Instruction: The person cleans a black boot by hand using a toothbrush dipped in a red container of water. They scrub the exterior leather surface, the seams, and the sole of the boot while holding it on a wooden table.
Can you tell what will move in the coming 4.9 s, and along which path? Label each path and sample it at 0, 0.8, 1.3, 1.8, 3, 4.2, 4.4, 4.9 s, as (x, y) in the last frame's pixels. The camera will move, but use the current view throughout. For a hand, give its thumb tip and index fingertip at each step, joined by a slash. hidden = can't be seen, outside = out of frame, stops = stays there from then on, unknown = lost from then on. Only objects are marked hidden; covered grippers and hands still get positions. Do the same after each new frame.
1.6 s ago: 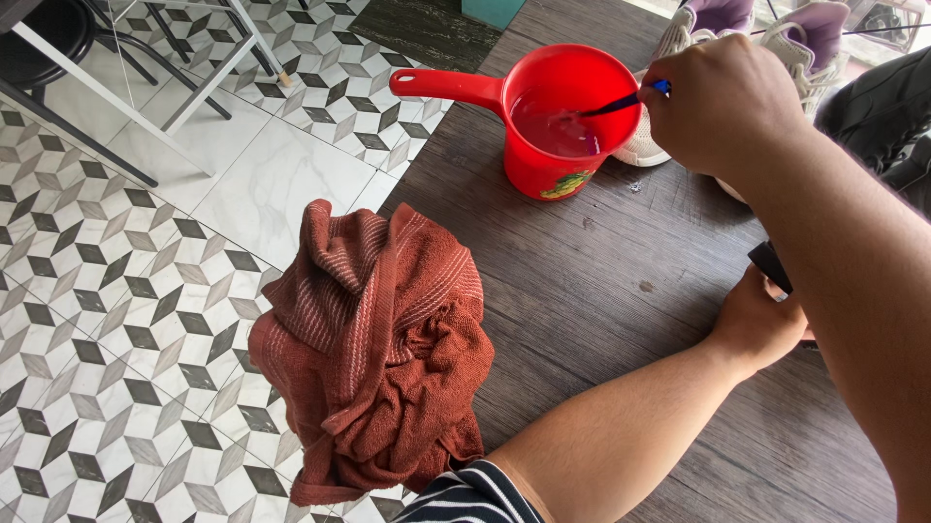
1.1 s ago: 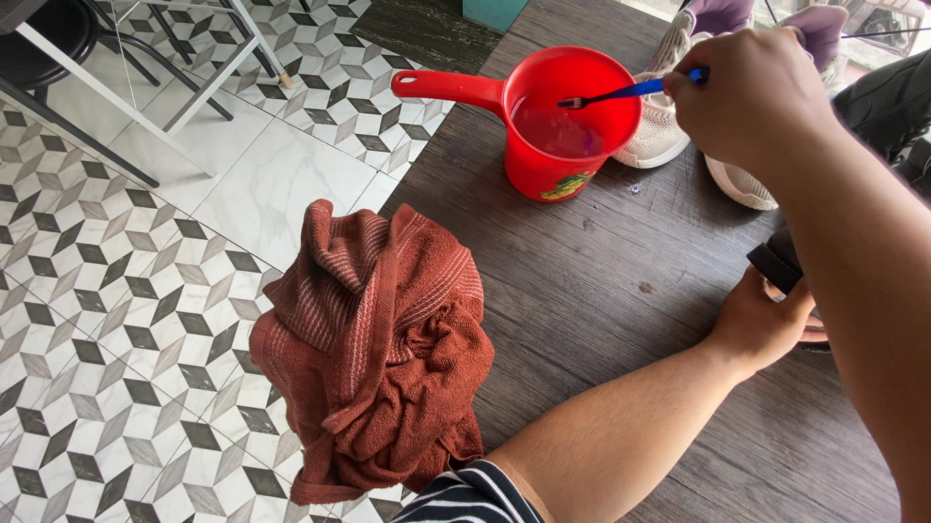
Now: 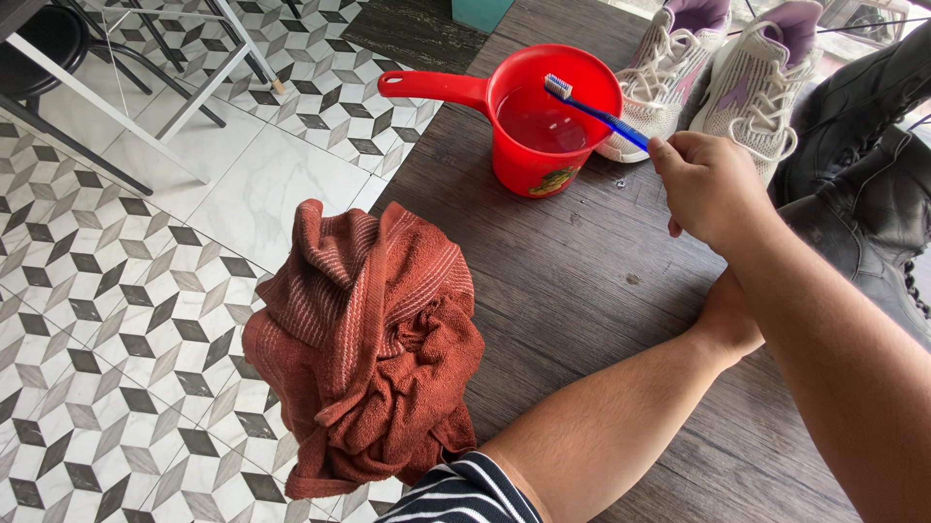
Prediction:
blue toothbrush: (617, 125) (633, 108) outside outside outside outside outside outside
black leather lace-up boot: (861, 240) (863, 230) (916, 284) (906, 310) outside (908, 277) (920, 281) (922, 287)
left hand: (796, 282)/(787, 264) (785, 275)/(765, 252) (861, 293)/(812, 230) (869, 312)/(824, 296) (883, 293)/(844, 285) (828, 295)/(799, 280) (839, 300)/(808, 283) (844, 303)/(808, 289)
right hand: (652, 139)/(663, 187) (671, 135)/(665, 164) outside outside outside outside outside outside

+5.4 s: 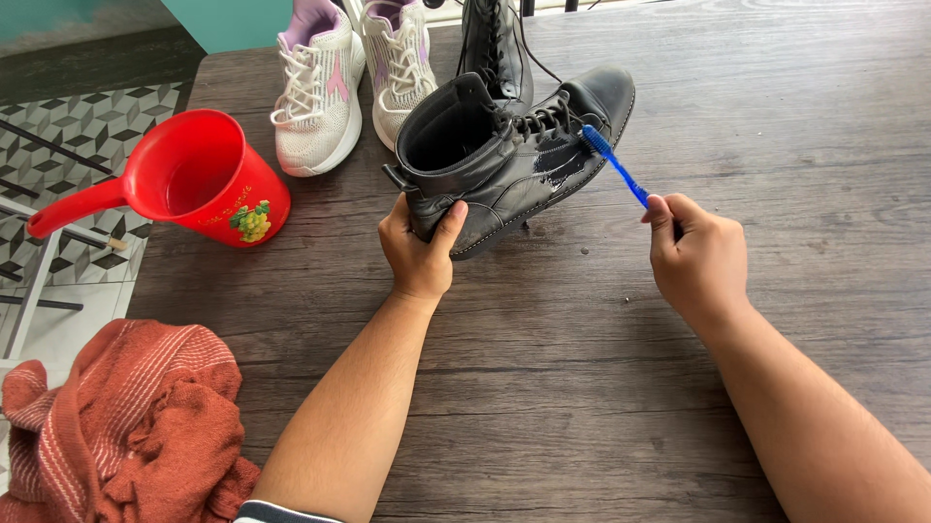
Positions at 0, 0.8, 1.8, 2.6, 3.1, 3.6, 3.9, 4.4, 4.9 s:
blue toothbrush: (628, 179) (609, 196) (615, 189) (588, 211) (604, 201) (620, 190) (612, 195) (607, 194) (586, 211)
black leather lace-up boot: (506, 157) (509, 159) (502, 151) (499, 149) (507, 156) (524, 167) (528, 170) (533, 176) (509, 160)
left hand: (463, 203)/(444, 207) (458, 207)/(445, 203) (456, 177)/(456, 187) (441, 184)/(446, 173) (465, 193)/(453, 190) (479, 209)/(464, 208) (480, 211)/(464, 209) (484, 212)/(469, 214) (459, 195)/(455, 206)
right hand: (654, 198)/(650, 222) (636, 212)/(640, 232) (644, 210)/(648, 235) (618, 226)/(630, 252) (628, 220)/(635, 244) (652, 205)/(646, 226) (645, 211)/(639, 231) (641, 212)/(636, 226) (621, 225)/(627, 244)

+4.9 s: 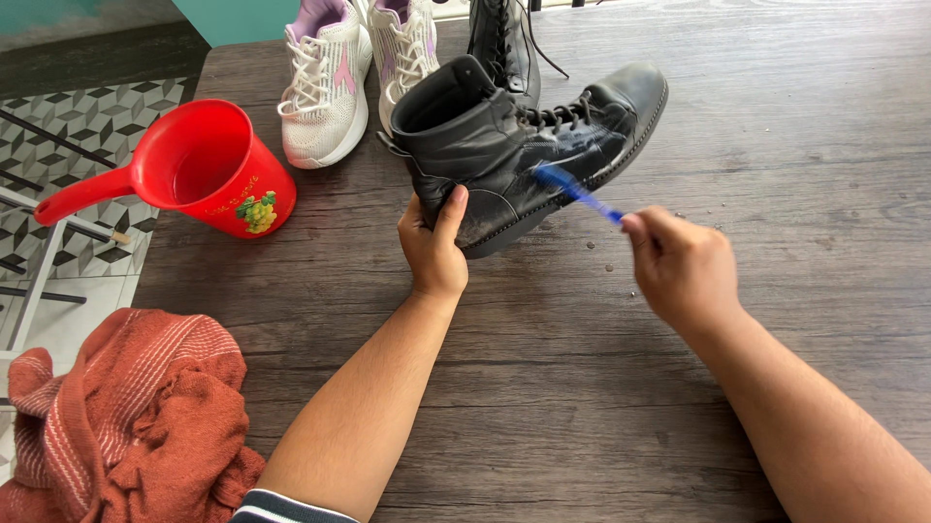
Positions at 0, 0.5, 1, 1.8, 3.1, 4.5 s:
blue toothbrush: (594, 203) (572, 225) (586, 210) (607, 194) (568, 237) (604, 196)
black leather lace-up boot: (518, 151) (513, 146) (510, 146) (515, 148) (539, 162) (532, 162)
left hand: (467, 185)/(463, 197) (454, 177)/(459, 183) (452, 173)/(455, 165) (462, 181)/(462, 187) (486, 202)/(474, 214) (482, 205)/(470, 214)
right hand: (629, 218)/(634, 238) (610, 236)/(617, 252) (619, 228)/(632, 246) (640, 217)/(644, 237) (607, 244)/(606, 258) (635, 218)/(640, 240)

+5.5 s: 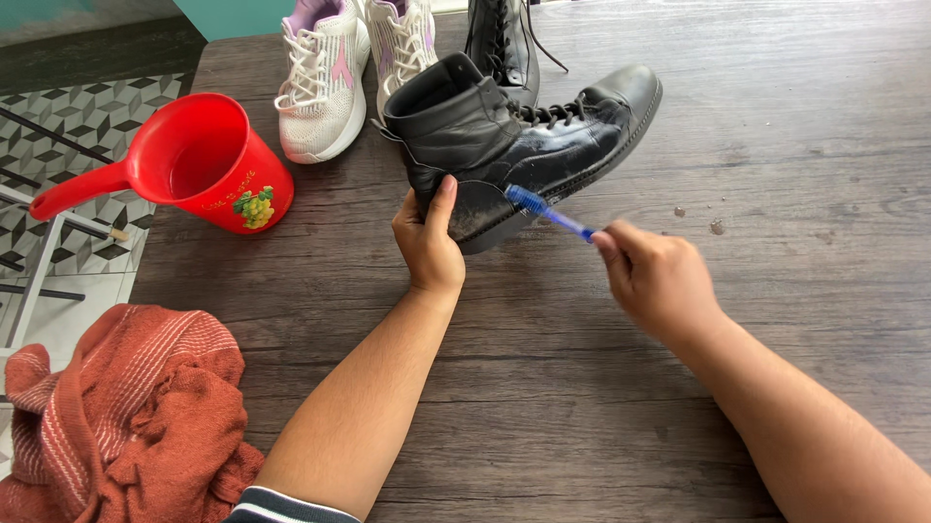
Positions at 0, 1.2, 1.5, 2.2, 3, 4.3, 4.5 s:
blue toothbrush: (567, 224) (592, 202) (601, 198) (608, 187) (605, 188) (622, 187) (651, 159)
black leather lace-up boot: (512, 148) (516, 147) (530, 160) (520, 152) (499, 140) (510, 145) (513, 146)
left hand: (457, 173)/(460, 186) (461, 191)/(457, 205) (474, 205)/(460, 209) (463, 203)/(454, 208) (432, 166)/(441, 164) (447, 186)/(446, 192) (455, 198)/(449, 204)
right hand: (604, 235)/(620, 260) (619, 218)/(639, 248) (625, 215)/(642, 245) (635, 210)/(651, 237) (640, 206)/(650, 235) (652, 202)/(668, 234) (682, 182)/(689, 214)

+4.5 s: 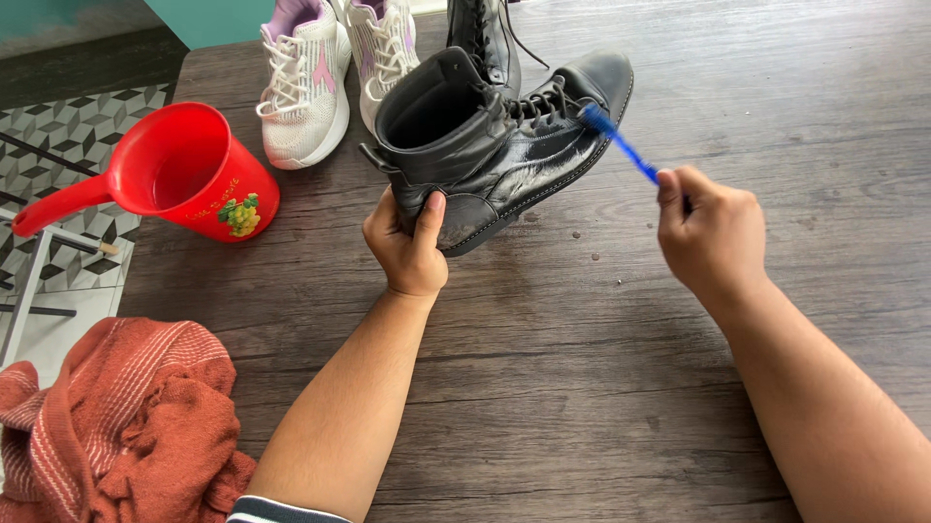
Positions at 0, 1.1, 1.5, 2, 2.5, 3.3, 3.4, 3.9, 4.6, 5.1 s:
blue toothbrush: (631, 153) (621, 162) (598, 180) (588, 187) (548, 225) (591, 183) (555, 219) (576, 196) (565, 207) (613, 167)
black leather lace-up boot: (495, 145) (504, 154) (509, 155) (497, 148) (486, 146) (500, 150) (509, 151) (519, 160) (515, 155) (500, 151)
left hand: (439, 198)/(433, 205) (451, 203)/(440, 195) (459, 203)/(444, 181) (444, 196)/(438, 199) (426, 179)/(435, 185) (448, 187)/(445, 190) (456, 191)/(452, 203) (463, 198)/(457, 214) (456, 201)/(451, 209) (449, 196)/(443, 202)
right hand: (662, 174)/(671, 206) (647, 182)/(663, 213) (620, 199)/(630, 224) (613, 207)/(628, 234) (582, 239)/(601, 259) (620, 206)/(639, 232) (580, 234)/(600, 257) (606, 213)/(626, 241) (599, 222)/(617, 249) (641, 189)/(659, 219)

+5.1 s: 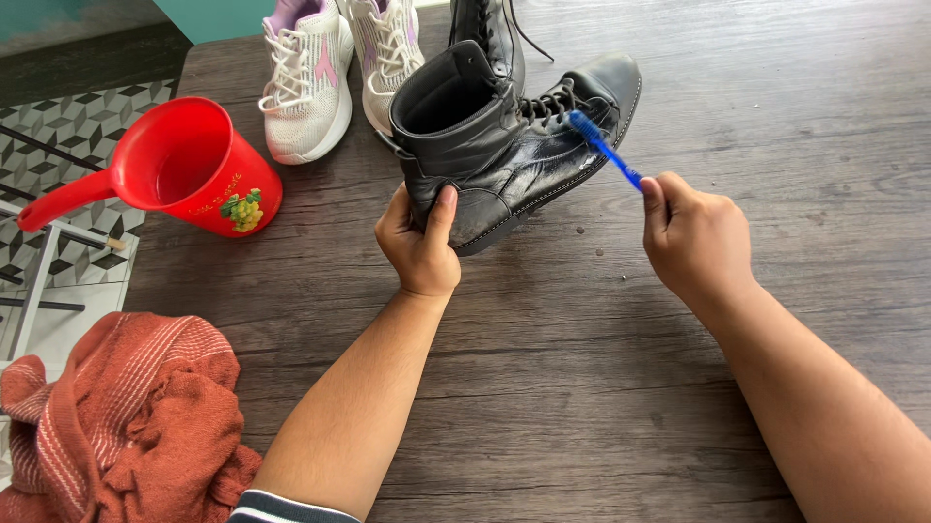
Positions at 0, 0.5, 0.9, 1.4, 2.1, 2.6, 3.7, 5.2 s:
blue toothbrush: (618, 161) (587, 187) (616, 156) (600, 181) (636, 153) (332, 184) (213, 136) (229, 145)
black leather lace-up boot: (503, 145) (487, 138) (480, 140) (484, 140) (509, 162) (463, 166) (449, 189) (504, 151)
left hand: (452, 191)/(445, 197) (421, 171)/(428, 174) (406, 162)/(415, 160) (410, 166)/(418, 161) (458, 175)/(461, 180) (445, 202)/(452, 178) (459, 202)/(468, 167) (475, 205)/(482, 198)
right hand: (647, 184)/(665, 214) (622, 201)/(641, 228) (654, 180)/(667, 206) (631, 196)/(649, 224) (653, 185)/(662, 203) (361, 204)/(362, 194) (207, 114)/(234, 113) (249, 137)/(276, 144)

